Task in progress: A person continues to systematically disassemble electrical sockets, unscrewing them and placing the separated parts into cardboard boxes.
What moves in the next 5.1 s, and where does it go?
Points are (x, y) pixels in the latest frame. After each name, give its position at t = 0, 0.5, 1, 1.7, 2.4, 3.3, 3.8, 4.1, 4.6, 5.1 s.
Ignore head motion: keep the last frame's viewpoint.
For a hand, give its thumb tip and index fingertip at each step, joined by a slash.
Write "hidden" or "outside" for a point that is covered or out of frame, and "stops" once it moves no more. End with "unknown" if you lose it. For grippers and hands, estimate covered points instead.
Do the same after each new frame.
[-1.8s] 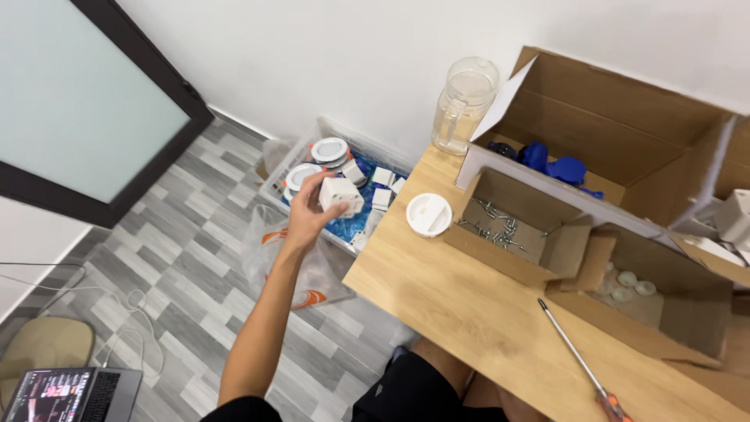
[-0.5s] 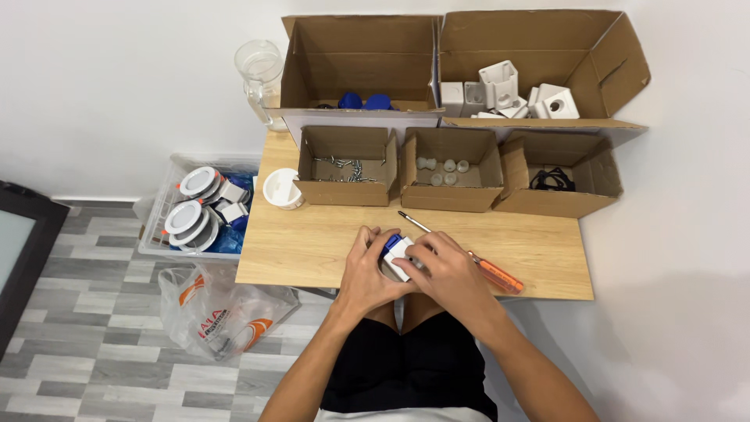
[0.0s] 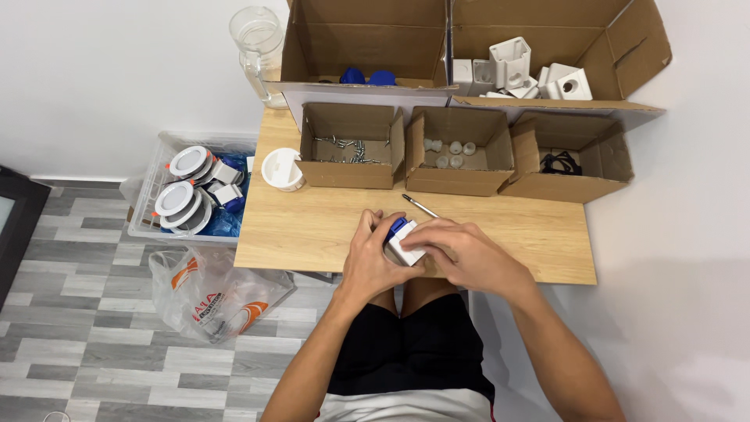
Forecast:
white electrical socket with blue lid: (405, 241) (404, 241) (409, 242) (409, 245) (417, 239) (413, 230) (412, 226) (406, 217) (399, 218) (399, 221)
orange-handled screwdriver: (431, 213) (431, 213) (431, 213) (431, 213) (431, 213) (431, 213) (431, 213) (431, 213) (467, 238) (515, 267)
small white plastic cable gland: hidden hidden (423, 244) (435, 235) (477, 192) (479, 179) (467, 171) (460, 167) (448, 159) (448, 159)
left hand: (428, 271)/(406, 224) (426, 270)/(406, 223) (426, 272)/(406, 223) (425, 274)/(409, 223) (442, 271)/(417, 222) (431, 247)/(432, 222) (428, 247)/(433, 229) (418, 244)/(427, 235) (417, 241)/(418, 215) (415, 242)/(418, 218)
right hand: (425, 255)/(408, 247) (415, 256)/(413, 250) (417, 263)/(413, 238) (440, 240)/(427, 228) (473, 192)/(489, 175) (489, 161)/(490, 154) (488, 154)/(478, 143) (482, 152)/(476, 137) (488, 284)/(497, 253) (567, 288)/(572, 281)

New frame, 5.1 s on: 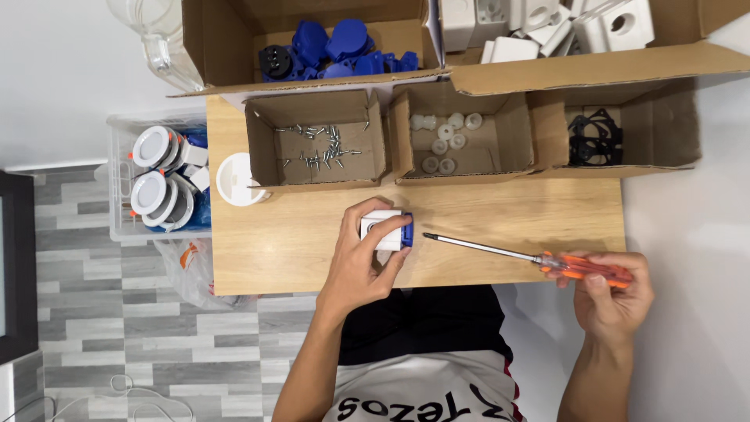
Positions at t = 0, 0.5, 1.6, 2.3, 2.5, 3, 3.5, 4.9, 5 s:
orange-handled screwdriver: (530, 258) (514, 261) (511, 253) (511, 250) (512, 250) (512, 252) (508, 252) (513, 257) (513, 256)
right hand: (592, 281)/(597, 270) (572, 273)/(576, 266) (554, 277)/(560, 277) (559, 268)/(558, 253) (558, 275)/(568, 267) (566, 263)/(559, 253) (570, 261)/(552, 235) (566, 279)/(567, 270) (566, 281)/(571, 278)

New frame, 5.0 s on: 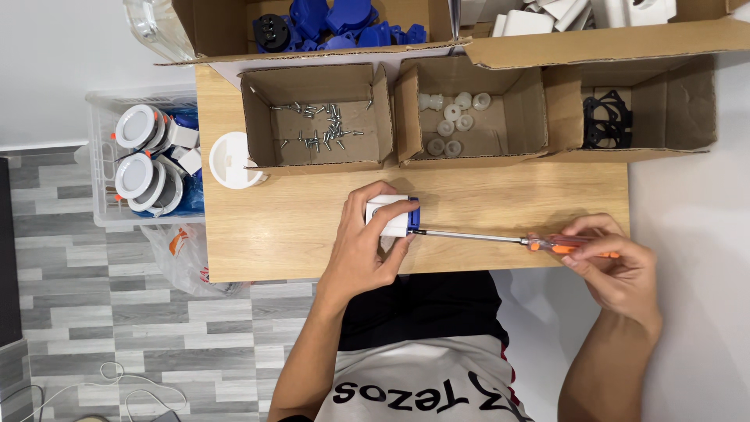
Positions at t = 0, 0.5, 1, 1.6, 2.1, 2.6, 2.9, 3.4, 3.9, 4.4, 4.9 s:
orange-handled screwdriver: (518, 240) (516, 241) (515, 240) (515, 247) (520, 247) (474, 233) (460, 242) (484, 223) (490, 231) (486, 255) (526, 225)
small silver screw: hidden hidden hidden hidden (417, 217) (369, 178) (367, 182) (385, 129) hidden hidden hidden
left hand: (412, 239)/(416, 209) (412, 239)/(416, 209) (413, 239)/(416, 210) (414, 240)/(416, 210) (414, 247)/(409, 212) (369, 238)/(400, 191) (372, 212)/(395, 186) (391, 146)/(404, 126) (421, 197)/(433, 194) (366, 196)/(379, 190) (325, 133)/(321, 122)
right hand: (571, 265)/(577, 262) (575, 249)/(561, 244) (569, 268)/(567, 235) (566, 275)/(563, 245) (563, 281)/(573, 279) (512, 277)/(524, 248) (487, 288)/(508, 257) (516, 288)/(532, 256) (526, 282)/(524, 247) (495, 279)/(488, 255) (546, 270)/(556, 254)

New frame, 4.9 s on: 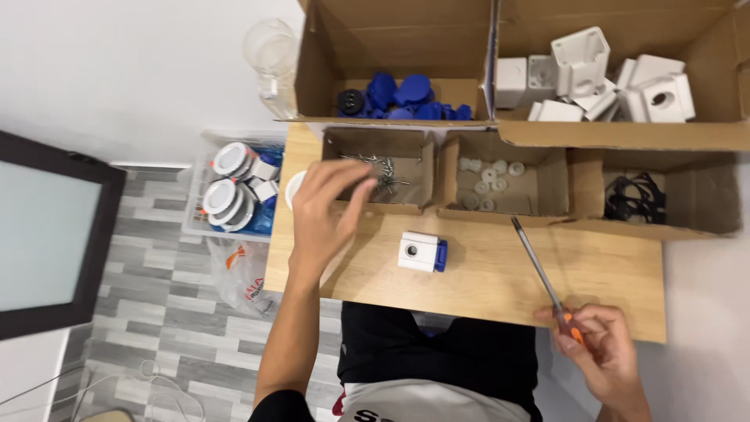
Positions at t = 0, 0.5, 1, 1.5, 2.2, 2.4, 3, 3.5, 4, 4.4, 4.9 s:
white electrical socket with blue lid: (422, 253) (422, 258) (425, 271) stops
orange-handled screwdriver: (552, 295) (565, 291) (558, 303) (549, 302) (542, 305) (543, 303) (535, 314) (537, 307) stops
left hand: (378, 189)/(377, 181) (439, 288)/(436, 246) (448, 301)/(443, 269) (447, 301)/(445, 271) (443, 302)/(443, 277) stops
right hand: (569, 344)/(580, 329) (624, 329)/(641, 319) (633, 328)/(635, 321) (616, 320)/(618, 316) (601, 317)/(597, 321) (593, 329)/(601, 317) (598, 320)/(577, 327) (582, 334)/(596, 323) (587, 332)/(583, 317) (607, 316)/(582, 306) (588, 340)/(603, 317)

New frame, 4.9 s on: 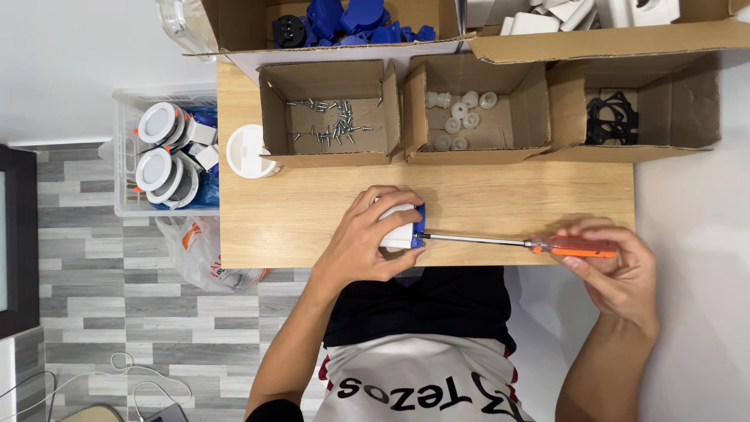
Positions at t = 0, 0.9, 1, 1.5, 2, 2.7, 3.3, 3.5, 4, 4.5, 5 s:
white electrical socket with blue lid: (402, 226) (402, 227) (401, 227) (403, 226) (402, 226) (402, 227) (406, 238) (406, 238) (406, 238) (406, 238) (411, 213)
orange-handled screwdriver: (520, 243) (520, 246) (520, 247) (524, 247) (522, 247) (528, 253) (454, 255) (435, 264) (461, 254) (528, 248) (558, 235)
small silver screw: hidden hidden hidden hidden hidden (421, 230) (365, 206) (365, 199) (326, 137) hidden hidden
left hand: (426, 250)/(421, 227) (426, 247)/(432, 227) (426, 247)/(431, 227) (426, 248)/(432, 228) (426, 247)/(431, 229) (429, 252)/(430, 222) (376, 223)/(411, 207) (372, 214)/(411, 208) (339, 153)/(367, 143) (409, 229)/(404, 184) (426, 240)/(428, 200)
right hand: (569, 268)/(584, 244) (578, 264)/(571, 238) (580, 248)/(563, 252) (574, 274)/(587, 265) (573, 272)/(585, 257) (577, 280)/(577, 262) (485, 295)/(494, 277) (457, 302)/(470, 291) (481, 298)/(494, 295) (565, 297)/(573, 282) (637, 268)/(636, 260)

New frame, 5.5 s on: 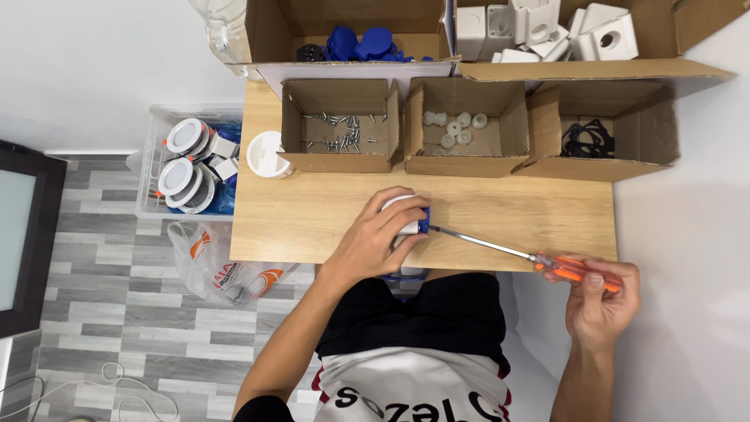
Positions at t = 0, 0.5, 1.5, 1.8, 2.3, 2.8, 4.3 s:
left hand: (428, 238)/(426, 223) (423, 239)/(430, 227) (414, 240)/(429, 230) stops
right hand: (596, 280)/(594, 273) (587, 274)/(584, 269) (563, 281)/(572, 282) (567, 266)/(558, 255) (563, 278)/(566, 269) (571, 277)/(565, 255) (561, 283)/(579, 255)

